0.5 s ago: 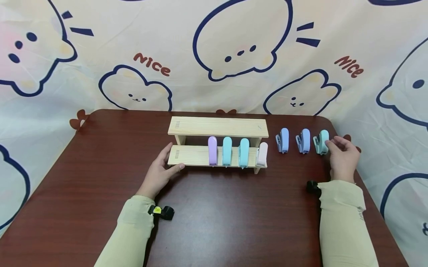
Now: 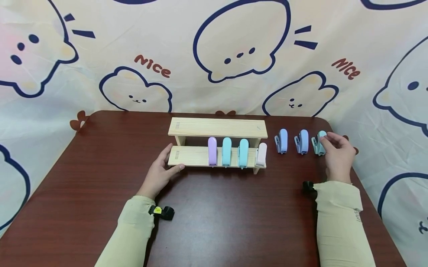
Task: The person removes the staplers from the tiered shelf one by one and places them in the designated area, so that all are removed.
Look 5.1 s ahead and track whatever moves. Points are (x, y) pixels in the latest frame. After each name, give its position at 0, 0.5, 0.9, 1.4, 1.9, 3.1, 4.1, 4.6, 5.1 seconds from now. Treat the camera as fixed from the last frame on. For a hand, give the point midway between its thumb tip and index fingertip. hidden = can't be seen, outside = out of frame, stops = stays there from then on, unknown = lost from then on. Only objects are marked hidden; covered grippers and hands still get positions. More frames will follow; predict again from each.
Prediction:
pale pink stapler: (261, 155) (261, 155) (261, 155) (261, 155) (261, 155) (261, 155) (278, 157) (285, 159) (284, 161)
right hand: (320, 133) (308, 133) (294, 133) (281, 135) (263, 141) (258, 145) (275, 147) (284, 148) (282, 151)

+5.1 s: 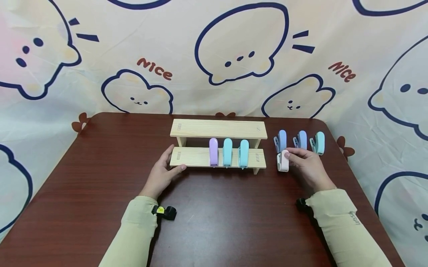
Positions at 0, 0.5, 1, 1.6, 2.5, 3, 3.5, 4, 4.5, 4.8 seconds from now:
pale pink stapler: (283, 161) (275, 161) (272, 161) (280, 164) stops
right hand: (281, 151) (273, 152) (270, 152) (274, 151) (277, 147) (275, 145) (262, 149) (252, 153) (246, 153) (244, 152)

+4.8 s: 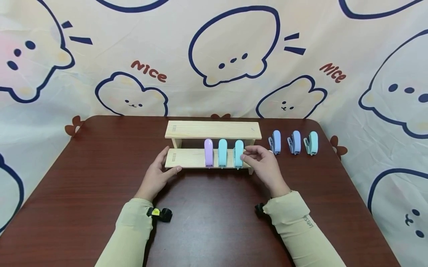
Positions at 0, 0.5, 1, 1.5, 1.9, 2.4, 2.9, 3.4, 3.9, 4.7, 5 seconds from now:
turquoise stapler: (239, 154) (239, 154) (238, 154) (241, 155) (246, 153) (256, 152) (268, 150) (276, 150) (286, 151) (291, 156) (291, 158)
right hand: (238, 152) (235, 150) (233, 151) (237, 151) (242, 149) (253, 147) (265, 146) (273, 146) (282, 147) (287, 152) (288, 154)

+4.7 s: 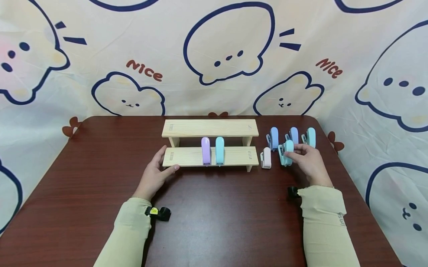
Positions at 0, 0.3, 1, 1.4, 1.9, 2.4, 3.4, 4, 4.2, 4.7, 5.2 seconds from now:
right hand: (284, 149) (285, 150) (284, 152) (287, 147) (286, 143) (270, 144) (241, 152) (229, 153) (225, 154) (220, 153) (214, 151)

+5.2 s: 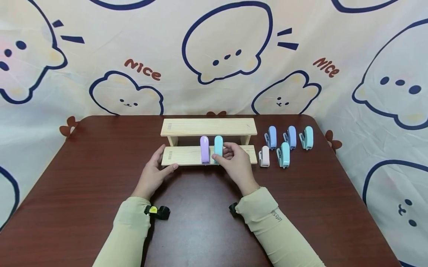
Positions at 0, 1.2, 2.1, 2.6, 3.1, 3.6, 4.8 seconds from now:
turquoise stapler: (218, 150) (231, 147) (250, 144) (246, 153) (242, 155) (247, 155) (274, 145)
right hand: (213, 150) (227, 147) (247, 143) (246, 149) (240, 154) (245, 155) (273, 143)

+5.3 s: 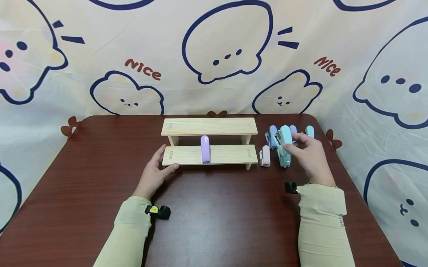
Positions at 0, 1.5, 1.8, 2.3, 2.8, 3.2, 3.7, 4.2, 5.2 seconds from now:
turquoise stapler: (284, 141) (303, 142) (304, 145) (307, 148) (308, 152) (308, 153) (306, 155) stops
right hand: (282, 139) (302, 140) (303, 142) (305, 145) (306, 148) (306, 150) (304, 152) (306, 149) (299, 137)

